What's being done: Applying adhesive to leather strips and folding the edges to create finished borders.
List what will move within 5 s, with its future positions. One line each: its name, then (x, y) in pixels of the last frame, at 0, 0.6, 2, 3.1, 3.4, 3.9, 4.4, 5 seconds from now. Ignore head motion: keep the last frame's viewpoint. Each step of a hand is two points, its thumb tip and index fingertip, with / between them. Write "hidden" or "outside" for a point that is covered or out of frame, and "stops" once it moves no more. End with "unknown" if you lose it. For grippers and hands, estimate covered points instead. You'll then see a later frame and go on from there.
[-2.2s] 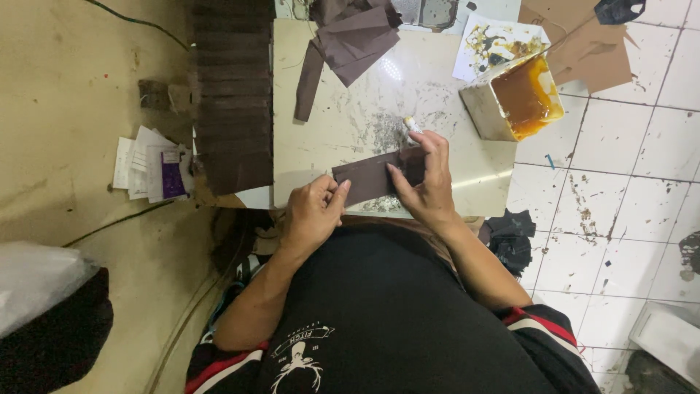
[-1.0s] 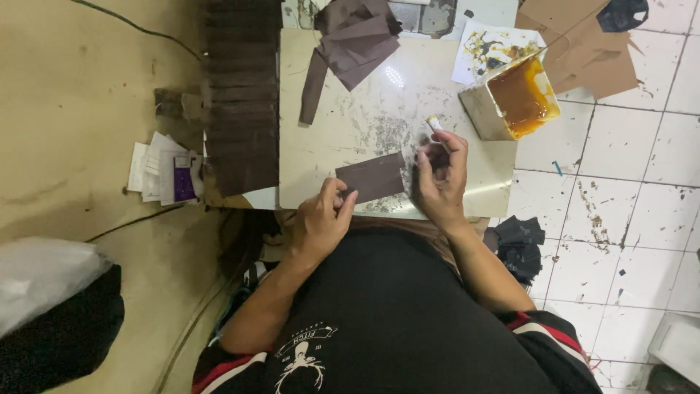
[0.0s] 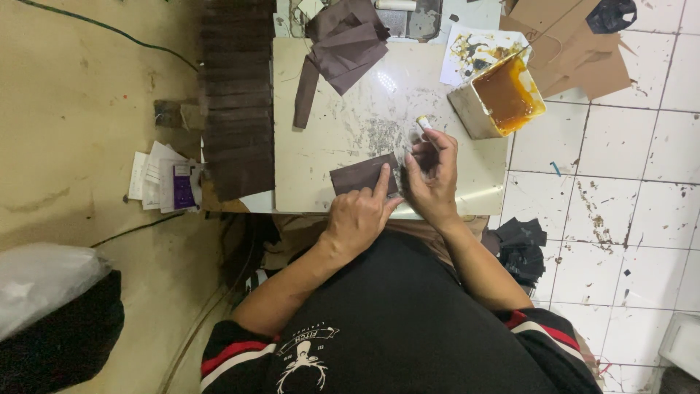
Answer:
dark brown rectangular leather piece: (364, 178) (363, 178) (363, 180) (361, 178) (360, 179) (328, 193) (329, 199) (338, 209)
white glue applicator stick: (428, 129) (411, 130) stops
left hand: (401, 203)/(389, 167) (393, 203)/(383, 168) (353, 204)/(338, 176) (380, 208)/(370, 172) (391, 205)/(381, 172) (345, 194)/(338, 172) (340, 197)/(328, 176) (346, 194)/(343, 187)
right hand: (407, 155)/(428, 129) (387, 162)/(407, 129) (388, 162)/(406, 131) (388, 161)/(406, 130) (390, 161)/(407, 131) stops

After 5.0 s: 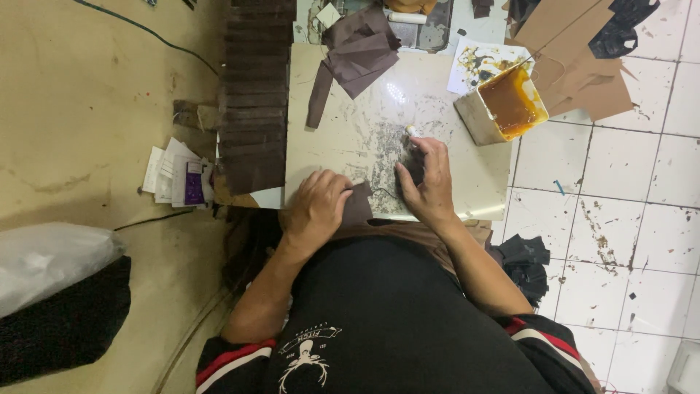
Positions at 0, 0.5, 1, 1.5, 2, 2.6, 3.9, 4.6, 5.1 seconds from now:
dark brown rectangular leather piece: (343, 208) (352, 211) (352, 211) (353, 211) (353, 210) (353, 211) (360, 178) (361, 157) (366, 159)
white glue applicator stick: (416, 137) (414, 139) (414, 139) (413, 138) (412, 138) (412, 139) (412, 138) (411, 150) (540, 108)
left hand: (351, 193)/(349, 187) (362, 197)/(358, 188) (362, 197)/(357, 183) (357, 186)/(346, 167) (357, 187)/(343, 170) (358, 199)/(346, 174) (368, 164)/(367, 144) (367, 154)/(359, 129) (370, 154)/(362, 128)
right hand: (399, 164)/(413, 139) (398, 164)/(411, 139) (398, 165)/(410, 140) (399, 164)/(410, 140) (398, 164)/(409, 140) (398, 164)/(410, 141) (398, 163)/(411, 140) (411, 157)/(411, 143) (531, 109)/(552, 98)

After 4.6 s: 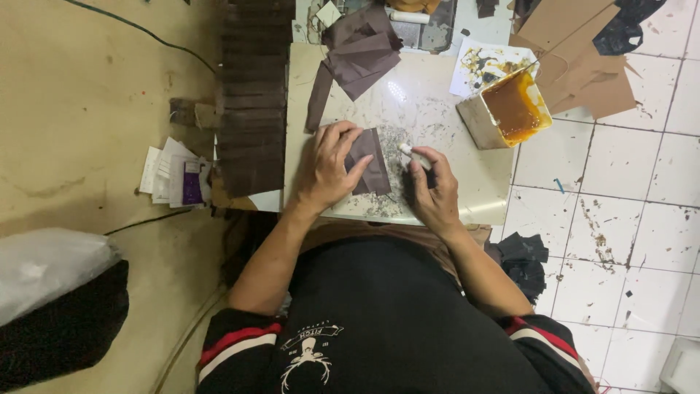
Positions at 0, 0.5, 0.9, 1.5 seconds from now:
white glue applicator stick: (415, 155) (550, 117) (538, 102) (525, 108)
right hand: (414, 163)/(416, 148) (540, 118)/(561, 107) (533, 102)/(540, 89) (525, 106)/(525, 93)

